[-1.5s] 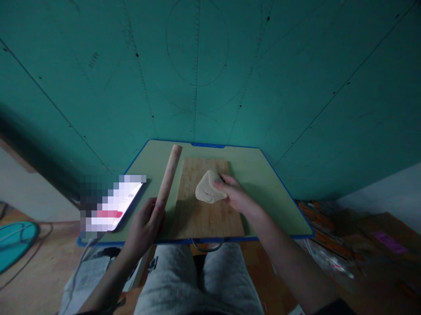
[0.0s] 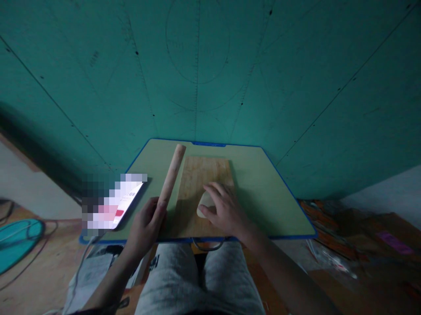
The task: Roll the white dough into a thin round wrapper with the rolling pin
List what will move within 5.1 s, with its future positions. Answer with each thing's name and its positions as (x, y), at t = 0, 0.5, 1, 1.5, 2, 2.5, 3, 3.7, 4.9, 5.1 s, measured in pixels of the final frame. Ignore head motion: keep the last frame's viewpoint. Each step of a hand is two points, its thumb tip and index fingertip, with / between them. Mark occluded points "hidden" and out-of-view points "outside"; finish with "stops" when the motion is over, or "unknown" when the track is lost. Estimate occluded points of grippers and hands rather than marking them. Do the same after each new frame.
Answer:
wooden rolling pin: (168, 186) (168, 187) (178, 188) (202, 212) (204, 214) (204, 204) (203, 201) (203, 201) (205, 204) (204, 208)
left hand: (166, 203)/(164, 210) (168, 202)/(165, 209) (172, 206)/(168, 209) (201, 217)/(197, 207) (194, 203)/(191, 198) (191, 186)/(187, 182) (190, 184)/(188, 179) (191, 187)/(191, 184) (200, 195)/(193, 182) (199, 197)/(191, 185)
right hand: (199, 206)/(200, 189) (202, 205)/(205, 192) (220, 201)/(217, 183) (227, 190)/(223, 185) (231, 197)/(227, 187) (229, 190)/(226, 182) (228, 185)/(226, 178) (228, 186)/(226, 179) (229, 189)/(225, 184) (230, 194)/(225, 188)

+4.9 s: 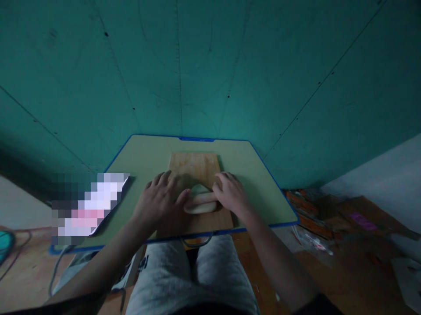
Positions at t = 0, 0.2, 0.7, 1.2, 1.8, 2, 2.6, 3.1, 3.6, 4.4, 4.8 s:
wooden rolling pin: (193, 200) (192, 204) (193, 199) (191, 210) (192, 206) (193, 199) (193, 199) (193, 215) (193, 201) (197, 216) (196, 203)
wooden cutting board: (195, 189) (195, 189) (195, 189) (195, 189) (195, 189) (195, 189) (195, 189) (195, 189) (195, 189) (195, 189) (194, 179)
left hand: (187, 191)/(179, 179) (185, 194)/(178, 182) (184, 188)/(177, 182) (185, 203)/(179, 194) (157, 202)/(155, 212) (160, 199)/(158, 202) (161, 197)/(158, 205) (157, 210)/(156, 222) (169, 189)/(166, 191) (188, 201)/(185, 186) (190, 191)/(187, 185)
right hand: (217, 184)/(213, 179) (218, 188)/(213, 182) (216, 184)/(213, 178) (221, 196)/(215, 191) (230, 196)/(229, 205) (228, 191)/(226, 197) (229, 191)/(227, 198) (232, 205)/(229, 216) (228, 190)/(225, 190) (212, 198)/(209, 190) (209, 187)/(208, 182)

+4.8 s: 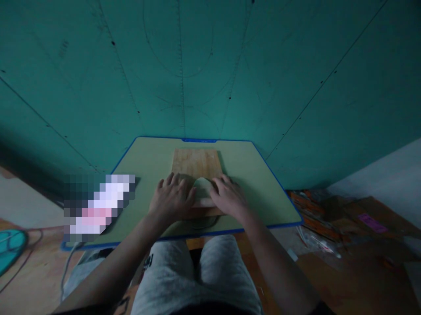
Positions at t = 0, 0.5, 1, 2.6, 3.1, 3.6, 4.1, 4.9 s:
wooden rolling pin: (199, 203) (197, 191) (198, 202) (199, 208) (200, 213) (197, 204) (197, 199) (201, 212)
white dough: (203, 192) (202, 189) (204, 198) (204, 201) stops
wooden cutting board: (197, 179) (197, 178) (198, 186) stops
left hand: (193, 192)/(190, 185) (194, 190)/(193, 179) (194, 199)/(194, 189) (194, 198)/(194, 194) (195, 199)/(193, 193) (189, 185)/(187, 188) (190, 179)/(187, 182) (192, 200)/(187, 200)
right hand: (212, 188)/(211, 183) (207, 173)/(205, 172) (210, 179)/(207, 183) (213, 183)/(209, 184) (212, 186)/(212, 176) (216, 179)/(214, 183) (213, 174)/(212, 179) (211, 187)/(213, 182)

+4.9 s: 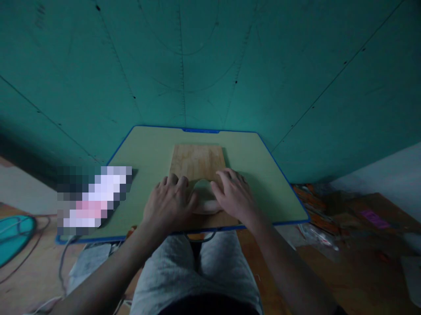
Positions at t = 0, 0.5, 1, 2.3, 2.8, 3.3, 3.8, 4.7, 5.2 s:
wooden rolling pin: (201, 207) (201, 205) (201, 200) (203, 204) (202, 200) (198, 198) (197, 201) (203, 206) (201, 202)
left hand: (192, 194)/(187, 193) (194, 191)/(190, 185) (195, 187)/(191, 179) unknown
right hand: (213, 180)/(214, 175) (214, 182)/(215, 178) (211, 177)/(213, 173) (211, 179)/(213, 170) (211, 173)/(210, 171) (211, 171)/(211, 168) (218, 177)/(211, 171) (213, 181)/(211, 183) (214, 178)/(214, 177)

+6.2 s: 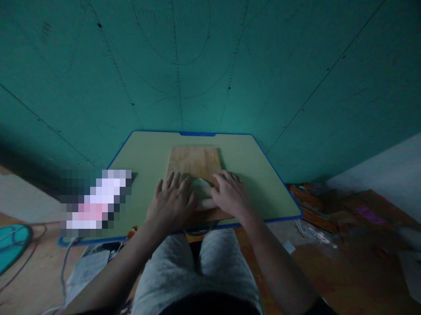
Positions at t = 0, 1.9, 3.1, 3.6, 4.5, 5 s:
wooden rolling pin: (201, 204) (195, 192) (195, 197) (196, 203) (196, 203) (196, 197)
left hand: (193, 195)/(191, 180) (188, 177)/(193, 169) unknown
right hand: (215, 187)/(212, 178) (212, 169)/(206, 161) (211, 173)/(206, 168) (212, 177)/(211, 172) (217, 176)/(214, 177) (218, 172)/(215, 174)

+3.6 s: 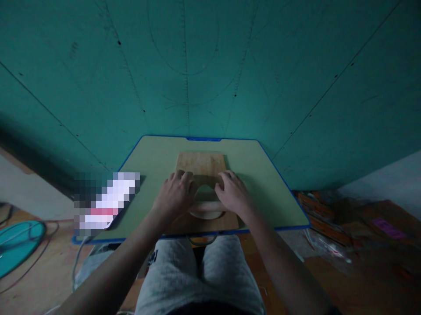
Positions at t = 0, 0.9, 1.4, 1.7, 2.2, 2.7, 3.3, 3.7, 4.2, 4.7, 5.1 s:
wooden rolling pin: (200, 207) (200, 206) (200, 201) (201, 202) (201, 204) (200, 197) (200, 194) (200, 198) (201, 189) (200, 189) (200, 194)
left hand: (194, 182)/(192, 185) (188, 199)/(193, 191) (191, 190)/(192, 185) (190, 195)/(192, 190) (191, 190)/(189, 179) (189, 180)/(189, 177) (190, 173)/(190, 173) (191, 180)/(189, 179) (189, 168)/(187, 169) (191, 167)/(189, 167) (192, 172)/(190, 173)
right hand: (217, 181)/(216, 176) (222, 180)/(219, 182) (223, 176)/(219, 179) (223, 179)/(220, 180) (223, 178)/(220, 172) (222, 170)/(218, 171) (221, 173)/(220, 166) (223, 180)/(220, 176) (223, 168)/(221, 167) (222, 166)/(220, 167) (224, 171)/(220, 172)

